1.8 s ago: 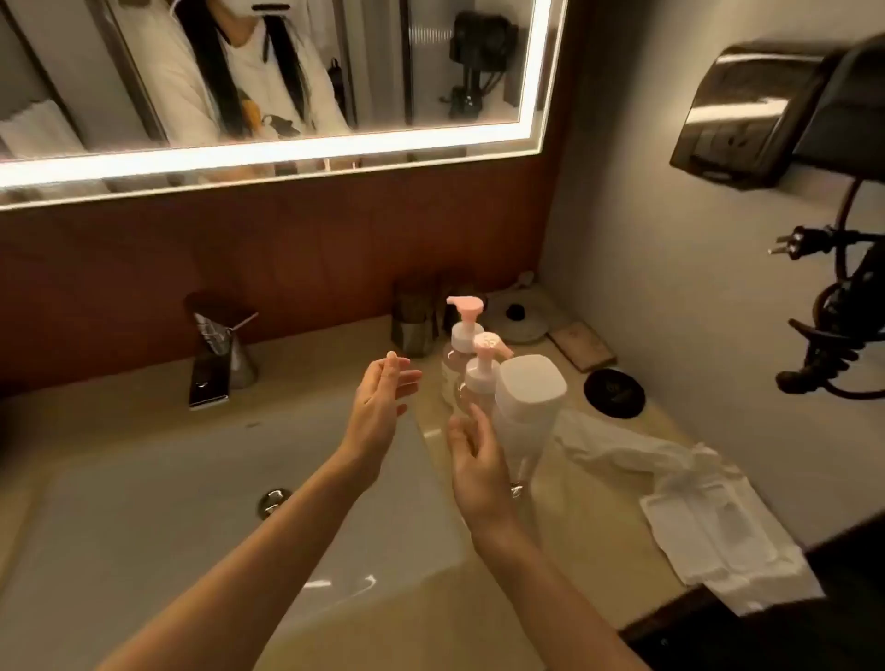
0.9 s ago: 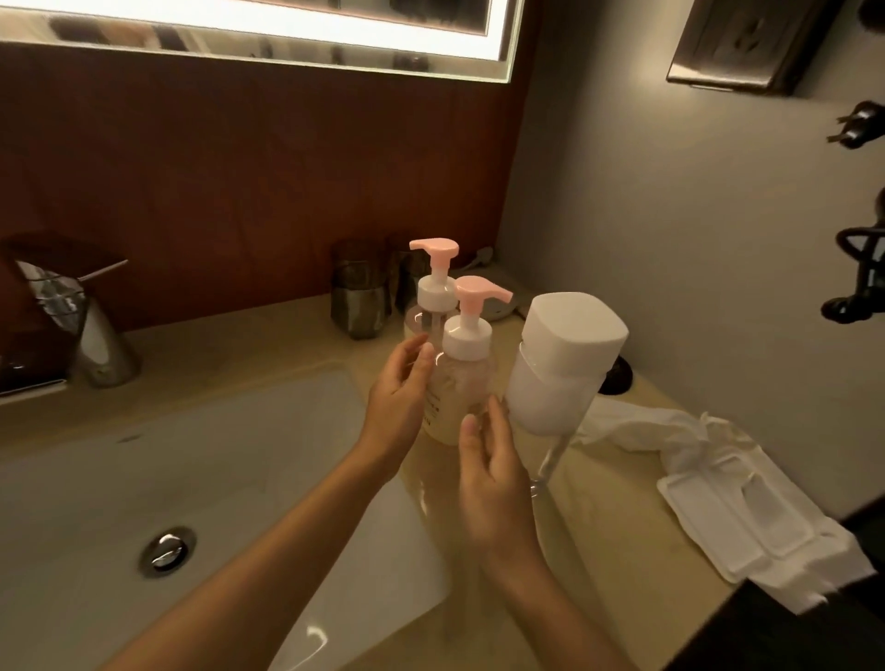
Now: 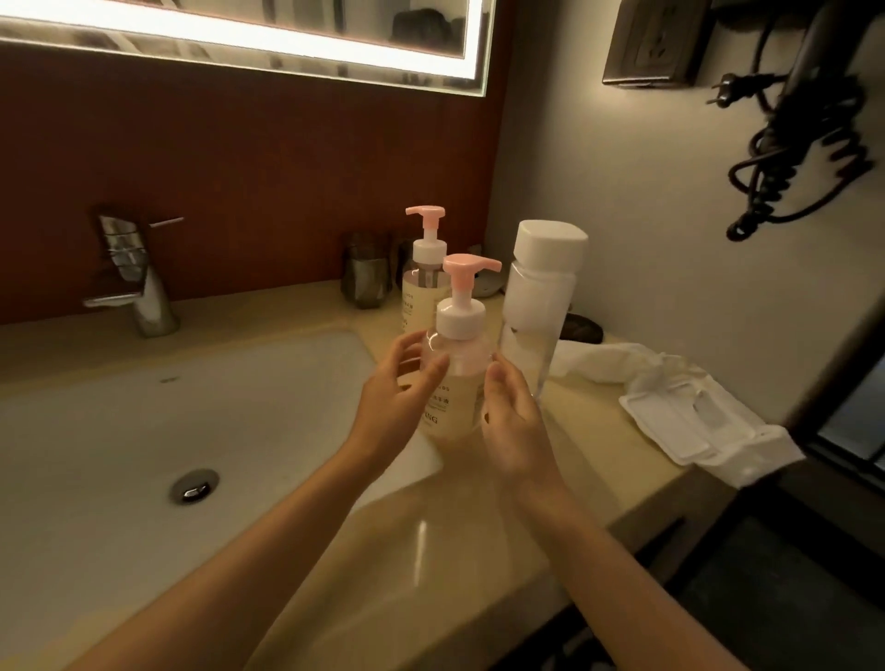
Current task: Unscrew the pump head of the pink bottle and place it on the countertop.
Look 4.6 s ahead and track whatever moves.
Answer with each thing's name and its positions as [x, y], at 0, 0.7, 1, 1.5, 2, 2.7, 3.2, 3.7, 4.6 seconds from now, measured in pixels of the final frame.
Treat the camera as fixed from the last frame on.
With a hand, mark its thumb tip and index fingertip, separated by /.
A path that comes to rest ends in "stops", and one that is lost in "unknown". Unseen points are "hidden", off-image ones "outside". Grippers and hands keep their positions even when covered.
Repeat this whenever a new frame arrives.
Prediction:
clear pink bottle: [455, 385] [406, 550] [414, 526] [417, 519] [412, 521] [413, 521] [413, 521] [407, 522] [408, 530]
pink and white pump head: [462, 296] [414, 404] [420, 389] [419, 389] [418, 392] [419, 396] [419, 391] [420, 386] [418, 395]
left hand: [448, 352]/[435, 326] [449, 554]/[383, 439] [452, 525]/[395, 436] [453, 531]/[396, 446] [452, 528]/[396, 446] [450, 534]/[394, 444] [451, 530]/[395, 446] [447, 532]/[397, 454] [453, 541]/[398, 449]
right hand: [494, 360]/[487, 334] [441, 461]/[460, 420] [359, 431]/[425, 376] [361, 429]/[432, 358] [361, 434]/[429, 363] [409, 402]/[437, 351] [381, 422]/[430, 350] [359, 437]/[419, 358] [384, 419]/[430, 352]

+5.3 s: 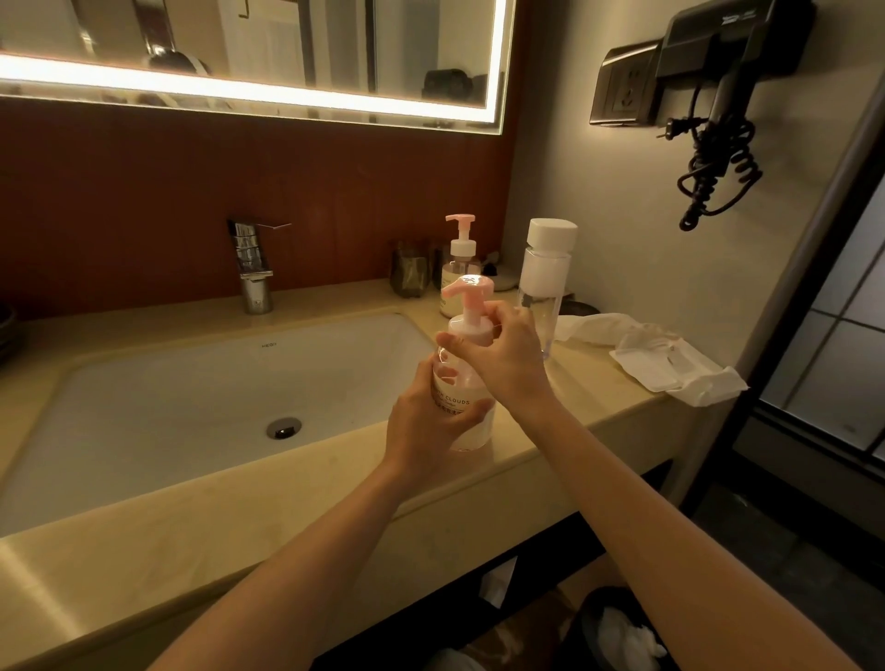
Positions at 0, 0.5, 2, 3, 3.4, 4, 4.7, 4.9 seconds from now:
clear pink bottle: [463, 394] [462, 393] [463, 392] [462, 393] [461, 393] [496, 360] [512, 335] [507, 314]
pink and white pump head: [472, 310] [472, 308] [469, 309] [468, 311] [471, 307] [636, 321] [557, 357] [557, 356]
left hand: [491, 400]/[453, 361] [491, 400]/[453, 359] [489, 400]/[450, 352] [491, 400]/[452, 352] [492, 400]/[453, 358] [517, 381]/[473, 338] [505, 332]/[469, 302] [473, 312]/[449, 297]
right hand: [436, 327]/[475, 296] [446, 320]/[477, 295] [452, 322]/[482, 294] [464, 317]/[490, 286] [455, 325]/[486, 295] [619, 313]/[629, 321] [560, 335]/[568, 357] [555, 310]/[560, 313]

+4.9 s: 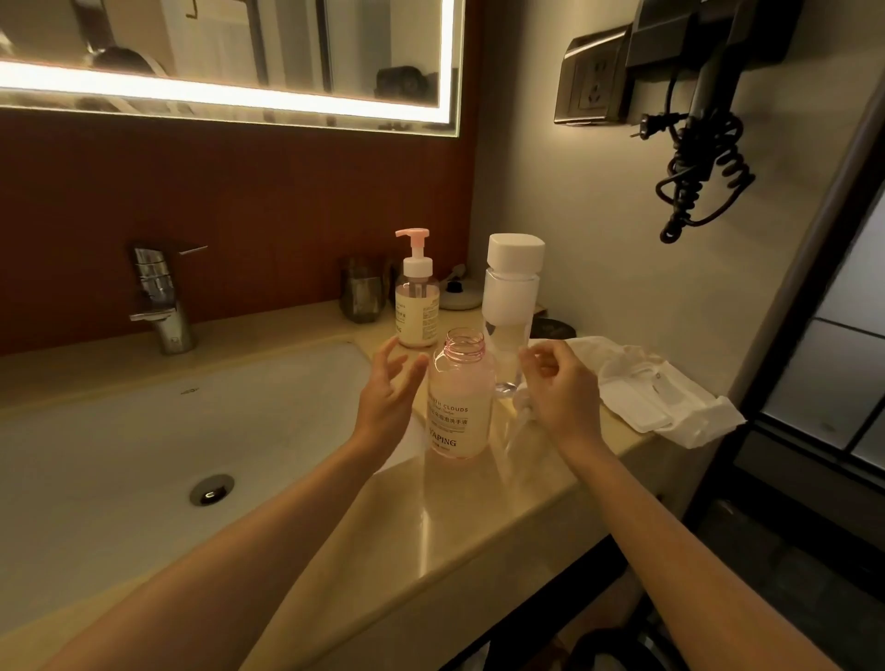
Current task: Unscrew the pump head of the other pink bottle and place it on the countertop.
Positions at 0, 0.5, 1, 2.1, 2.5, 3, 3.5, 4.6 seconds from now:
clear pink bottle: [416, 313] [416, 313] [419, 311] [381, 478] stops
pink and white pump head: [416, 253] [416, 253] [416, 253] [389, 366] stops
left hand: [425, 351]/[398, 331] [434, 315]/[384, 288] [438, 322]/[405, 292] [409, 505]/[360, 415] stops
right hand: [523, 346]/[530, 347] [504, 311]/[494, 313] [505, 312]/[493, 317] [338, 409]/[395, 357] [341, 393]/[386, 346] [343, 383]/[391, 335] [355, 377]/[389, 337] [334, 391]/[398, 335]

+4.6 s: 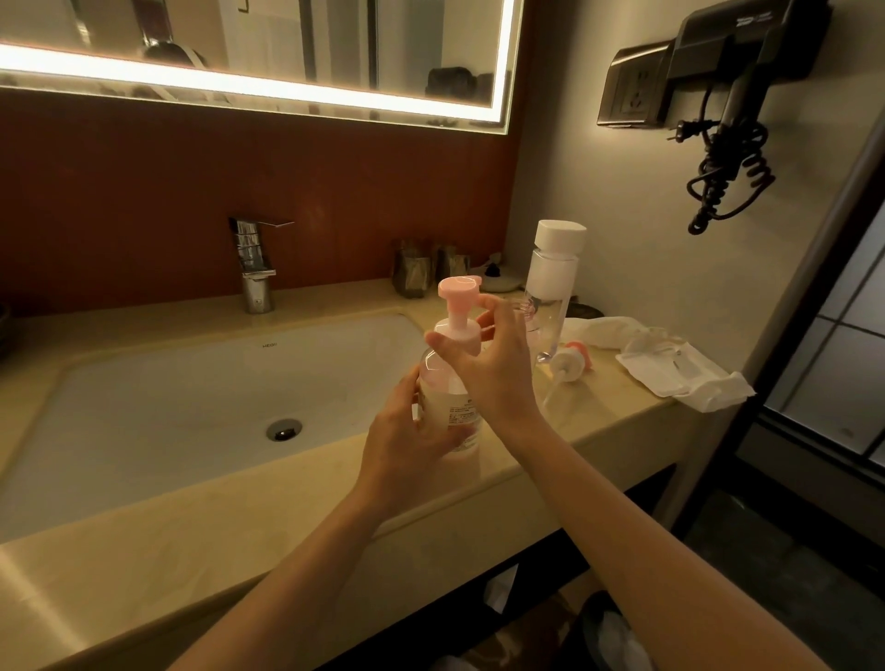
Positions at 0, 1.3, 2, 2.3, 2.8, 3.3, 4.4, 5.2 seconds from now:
clear pink bottle: [449, 403] [449, 401] [448, 402] [448, 402] [448, 403] [447, 403] [466, 391] [500, 376]
pink and white pump head: [458, 314] [462, 314] [458, 315] [458, 315] [459, 315] [459, 316] [646, 315] [591, 369]
left hand: [473, 424]/[433, 359] [473, 422]/[431, 359] [472, 423]/[431, 358] [472, 422]/[430, 358] [476, 424]/[433, 358] [473, 423]/[431, 358] [479, 425]/[446, 357] [524, 404]/[474, 339]
right hand: [427, 327]/[472, 291] [432, 325]/[482, 289] [449, 326]/[476, 296] [432, 326]/[474, 302] [428, 335]/[468, 312] [433, 339]/[471, 310] [629, 298]/[625, 306] [579, 349]/[595, 367]

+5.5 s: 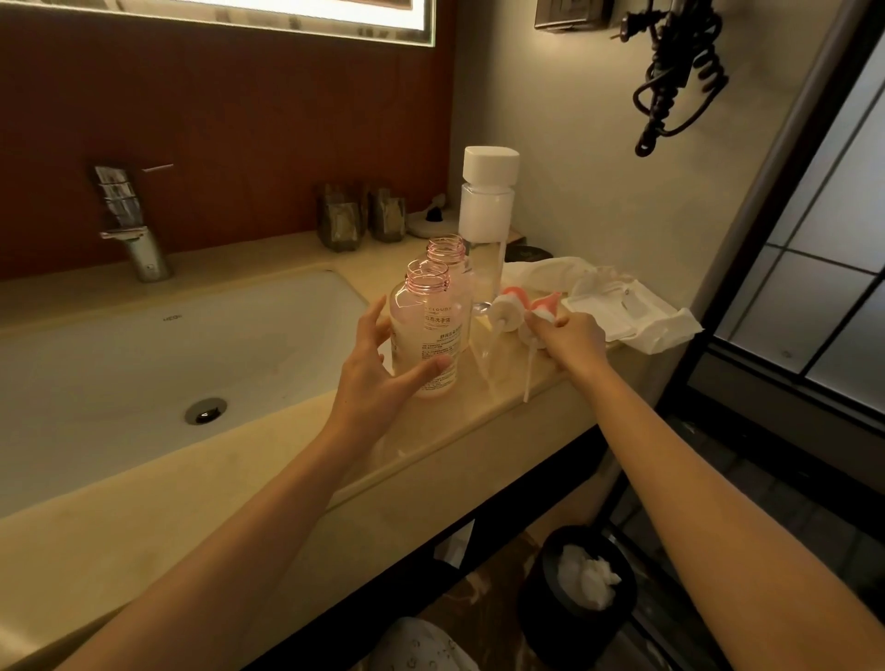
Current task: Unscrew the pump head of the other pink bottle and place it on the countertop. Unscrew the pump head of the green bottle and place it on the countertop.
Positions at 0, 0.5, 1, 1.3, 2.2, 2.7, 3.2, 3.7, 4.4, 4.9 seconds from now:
pink and white pump head: [539, 320] [550, 322] [541, 322] [535, 321] [547, 330] [575, 361] [575, 361] hidden hidden hidden
left hand: [453, 362]/[390, 292] [452, 363]/[391, 298] [450, 352]/[405, 298] [450, 358]/[397, 300] [417, 356]/[376, 312] [346, 403]/[285, 350] outside unknown
right hand: [526, 305]/[537, 326] [545, 316]/[556, 310] [526, 316]/[533, 318] [540, 325]/[534, 330] [528, 315]/[543, 312] [453, 332]/[455, 309] [81, 449]/[77, 430] outside outside unknown

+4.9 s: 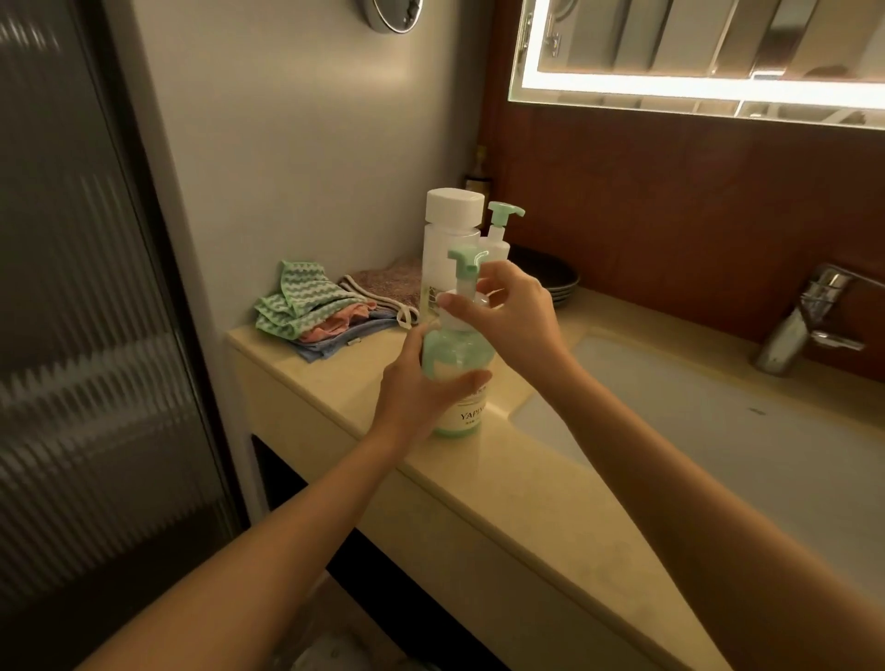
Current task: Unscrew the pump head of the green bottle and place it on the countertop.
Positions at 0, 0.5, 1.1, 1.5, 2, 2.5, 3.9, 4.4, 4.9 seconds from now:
right hand: [439, 290]/[466, 266] [435, 292]/[465, 267] [448, 298]/[469, 266] [444, 294]/[473, 267] [449, 287]/[473, 265] [452, 289]/[484, 255] [458, 289]/[481, 267] [466, 290]/[480, 264] [453, 296]/[476, 259]

